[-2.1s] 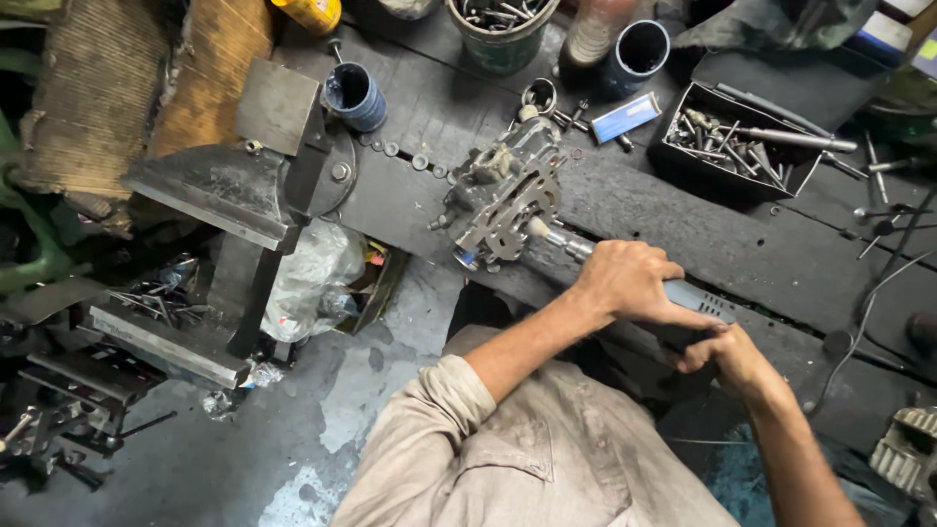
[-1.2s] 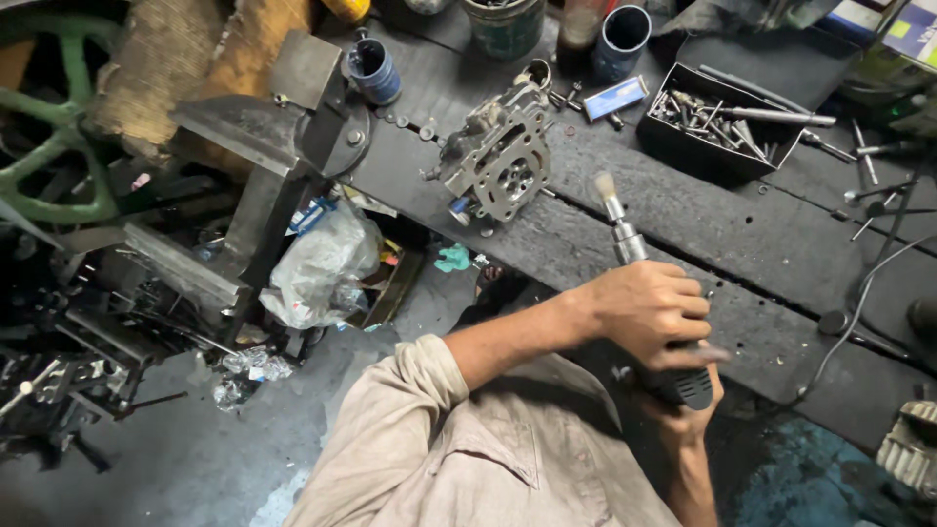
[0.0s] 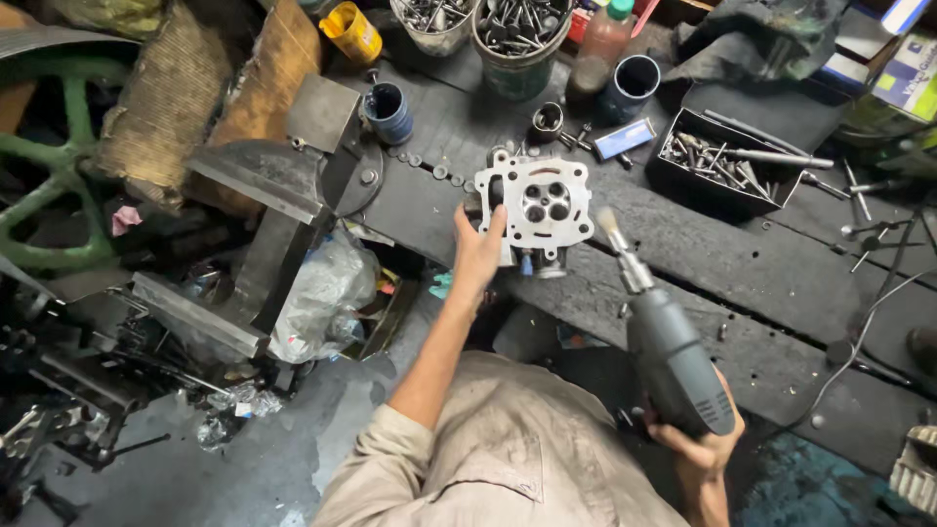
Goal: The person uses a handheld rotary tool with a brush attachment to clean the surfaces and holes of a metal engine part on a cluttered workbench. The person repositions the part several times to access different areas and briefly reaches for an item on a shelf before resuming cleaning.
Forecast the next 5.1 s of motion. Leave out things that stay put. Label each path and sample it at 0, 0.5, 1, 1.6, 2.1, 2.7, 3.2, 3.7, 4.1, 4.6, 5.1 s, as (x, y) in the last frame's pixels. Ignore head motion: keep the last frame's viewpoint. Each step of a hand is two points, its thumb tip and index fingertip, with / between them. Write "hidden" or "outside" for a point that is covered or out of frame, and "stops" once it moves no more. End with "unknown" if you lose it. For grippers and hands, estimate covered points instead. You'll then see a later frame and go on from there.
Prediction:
grey electric drill with brush attachment: (665, 337) (613, 304) (613, 307) (613, 305) (612, 306) (617, 330) (624, 335) (624, 339) (602, 316) (604, 297) (609, 310)
left hand: (504, 206)/(461, 193) (628, 377)/(658, 301) (615, 380)/(649, 306) (622, 373)/(647, 299) (626, 375)/(650, 297) (636, 396)/(657, 319) (635, 407)/(661, 330) (633, 418)/(656, 345) (616, 390)/(640, 321) (617, 368)/(641, 295) (625, 386)/(648, 312)
right hand: (659, 426)/(686, 366) (615, 379)/(663, 322) (613, 382)/(664, 327) (612, 373)/(662, 321) (620, 388)/(662, 327) (634, 411)/(673, 351) (636, 418)/(678, 357) (626, 411)/(664, 357) (605, 389)/(646, 333) (606, 364)/(653, 309) (610, 382)/(658, 325)

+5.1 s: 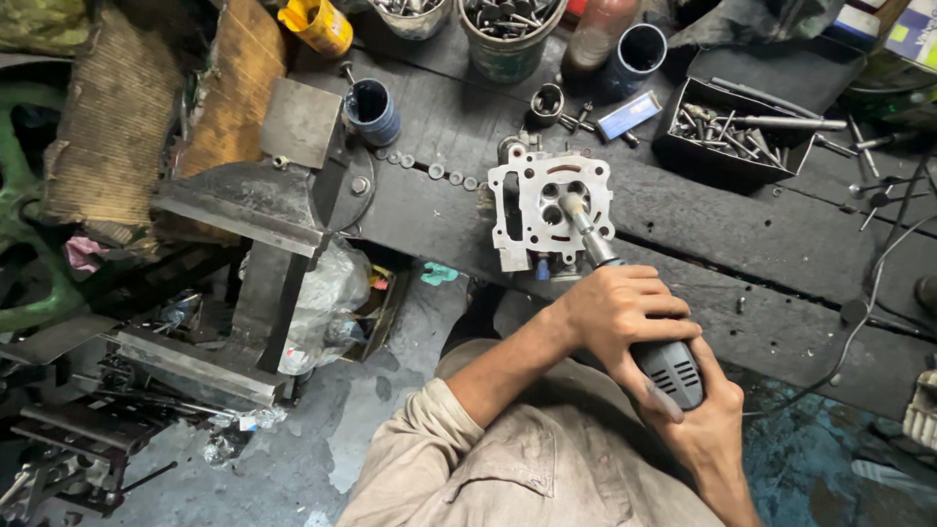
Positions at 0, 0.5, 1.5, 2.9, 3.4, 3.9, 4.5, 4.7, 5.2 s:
grey electric drill with brush attachment: (637, 319) (624, 298) (631, 288) (619, 311) (630, 325) (638, 321) (637, 336) (643, 342) (635, 341)
left hand: (667, 405)/(687, 328) (652, 380)/(675, 305) (652, 371)/(676, 300) (650, 391)/(668, 325) (655, 400)/(679, 333) (666, 398)/(682, 332) (664, 417)/(687, 346) (670, 424)/(691, 354) (662, 422)/(684, 353)
right hand: (641, 390)/(685, 327) (631, 368)/(673, 305) (628, 362)/(670, 293) (630, 393)/(665, 316) (643, 405)/(681, 324) (649, 400)/(683, 324) (647, 412)/(684, 334) stops

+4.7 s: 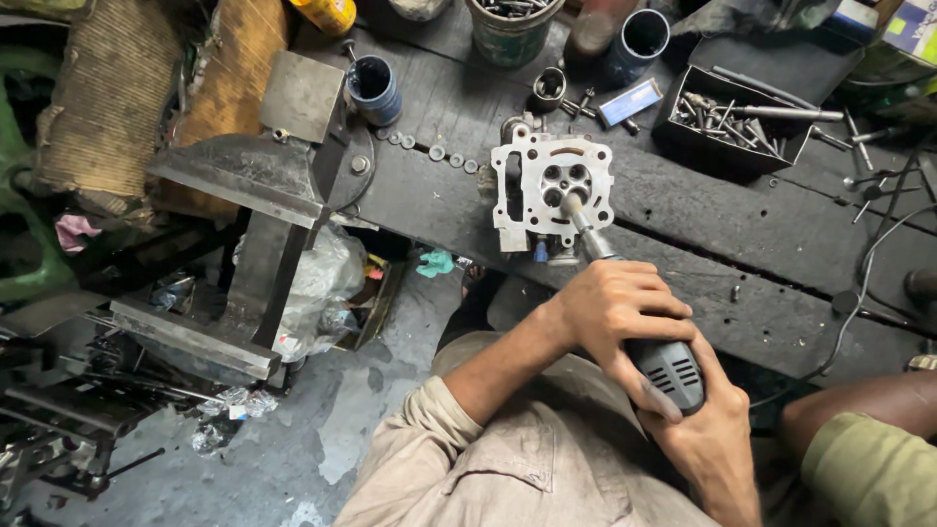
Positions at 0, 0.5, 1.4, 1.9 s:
grey electric drill with brush attachment: (635, 319) (627, 319) (632, 298) (637, 321)
left hand: (661, 398)/(682, 328) (653, 396)/(675, 328) (653, 374)/(672, 309) (662, 397)/(681, 329)
right hand: (639, 397)/(681, 320) (638, 395)/(675, 319) (636, 375)/(672, 303) (642, 396)/(679, 325)

